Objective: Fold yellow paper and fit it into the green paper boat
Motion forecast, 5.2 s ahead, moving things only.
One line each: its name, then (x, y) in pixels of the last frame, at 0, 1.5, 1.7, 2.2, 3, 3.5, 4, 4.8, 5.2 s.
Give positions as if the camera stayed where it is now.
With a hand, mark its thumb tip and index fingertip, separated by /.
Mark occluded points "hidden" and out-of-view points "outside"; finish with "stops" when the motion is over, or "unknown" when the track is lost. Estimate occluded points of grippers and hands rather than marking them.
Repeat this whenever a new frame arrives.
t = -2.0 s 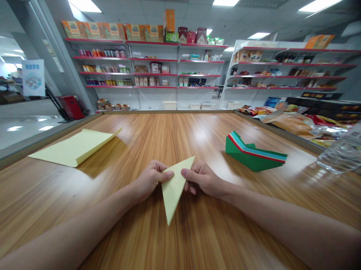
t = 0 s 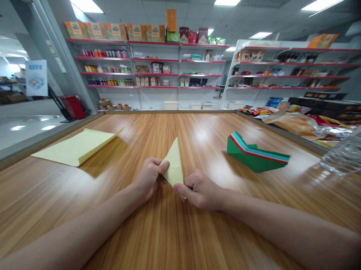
folded yellow paper triangle: (174, 165) (170, 156) (172, 157) (169, 156) (178, 170) (181, 176) (181, 179) (181, 181) (179, 184)
left hand: (174, 162)/(169, 175) (170, 158)/(172, 162) (171, 160)/(173, 164) (171, 159)/(171, 164) (179, 168)/(176, 178) (182, 173)/(177, 184) (183, 172)/(181, 184) (181, 169)/(183, 182) (181, 171)/(177, 187)
right hand: (175, 188)/(185, 203) (185, 161)/(184, 186) (186, 165)/(189, 189) (181, 169)/(194, 185) (181, 181)/(197, 201) (179, 183)/(195, 201) (182, 167)/(193, 186) (188, 162)/(194, 177) (189, 163)/(195, 175)

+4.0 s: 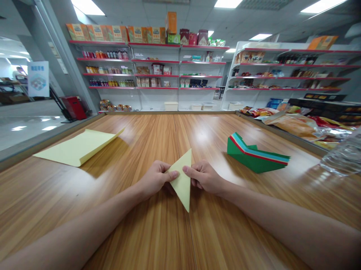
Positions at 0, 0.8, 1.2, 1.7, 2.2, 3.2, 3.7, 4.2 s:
folded yellow paper triangle: (182, 179) (181, 182) (180, 185) (179, 186) (178, 186) (181, 181) (176, 189) (174, 192)
left hand: (183, 173)/(181, 184) (182, 170)/(183, 182) (181, 171)/(178, 187) (181, 173)/(175, 188) (181, 173)/(177, 188) (180, 164)/(180, 183) (178, 160)/(167, 184) (177, 157)/(164, 180)
right hand: (183, 168)/(193, 186) (188, 162)/(194, 177) (189, 163)/(195, 175) (190, 163)/(195, 174) (193, 159)/(197, 172) (183, 165)/(187, 184) (176, 181)/(187, 201) (173, 191)/(187, 219)

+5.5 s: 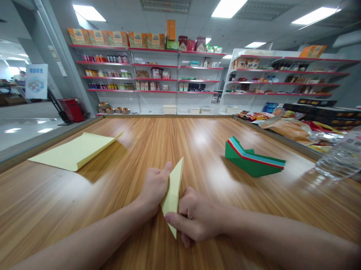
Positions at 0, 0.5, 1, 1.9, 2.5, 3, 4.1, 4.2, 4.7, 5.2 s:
folded yellow paper triangle: (173, 197) (173, 164) (169, 161) (172, 163) (173, 170) (174, 174) (186, 174) (185, 172) (180, 178) (180, 187)
left hand: (175, 162)/(166, 183) (173, 163)/(176, 169) (169, 161)/(171, 168) (176, 164)/(173, 157) (179, 172)/(179, 160) (180, 177)/(186, 164) (183, 176)/(182, 163) (181, 174)/(180, 176) (177, 168)/(177, 174) (179, 172)/(177, 183)
right hand: (168, 219)/(186, 244) (182, 167)/(188, 184) (180, 173)/(187, 183) (178, 187)/(189, 196) (175, 180)/(176, 167) (174, 183)/(170, 163) (189, 160)/(190, 174) (192, 158)/(191, 173) (183, 166)/(181, 169) (187, 160)/(188, 168)

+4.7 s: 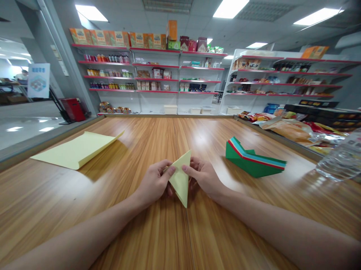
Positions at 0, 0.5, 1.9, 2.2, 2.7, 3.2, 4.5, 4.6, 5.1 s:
folded yellow paper triangle: (181, 178) (181, 186) (176, 160) (176, 167) (181, 168) (179, 171) (178, 190) (179, 190) (179, 183)
left hand: (178, 168)/(178, 173) (180, 171)/(178, 182) (174, 168)/(175, 174) (180, 174)/(186, 182) (180, 165)/(181, 182) (182, 167)/(188, 181) (181, 171)/(184, 190) (180, 169)/(182, 193) (180, 164)/(180, 183)
right hand: (184, 166)/(182, 169) (188, 159)/(188, 167) (199, 151)/(199, 172) (184, 168)/(189, 186) (179, 175)/(184, 194) (185, 163)/(188, 184) (191, 158)/(194, 181) (192, 157)/(193, 179) (182, 174)/(185, 196)

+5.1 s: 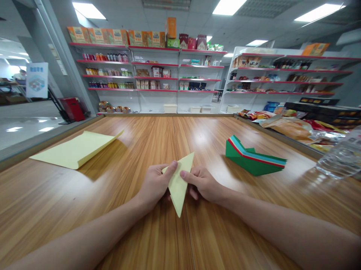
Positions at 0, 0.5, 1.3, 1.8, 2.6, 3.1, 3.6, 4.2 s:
folded yellow paper triangle: (179, 182) (175, 182) (176, 182) (174, 177) (172, 174) (176, 179) (181, 181) (170, 211)
left hand: (179, 162)/(180, 182) (175, 159)/(170, 178) (171, 158)/(169, 179) (172, 158)/(166, 177) (167, 155)/(162, 176) (169, 156)/(167, 177) (175, 161)/(172, 179) (178, 163)/(172, 186)
right hand: (181, 172)/(185, 195) (177, 178)/(183, 204) (170, 198)/(179, 227) (168, 213)/(183, 231) (163, 213)/(172, 233) (166, 204)/(177, 219) (179, 178)/(192, 200) (175, 189)/(185, 211)

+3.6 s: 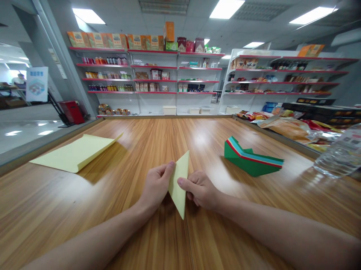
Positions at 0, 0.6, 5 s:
folded yellow paper triangle: (179, 182) (169, 212) (167, 202)
right hand: (178, 179)/(190, 201) (174, 191)/(184, 212) unknown

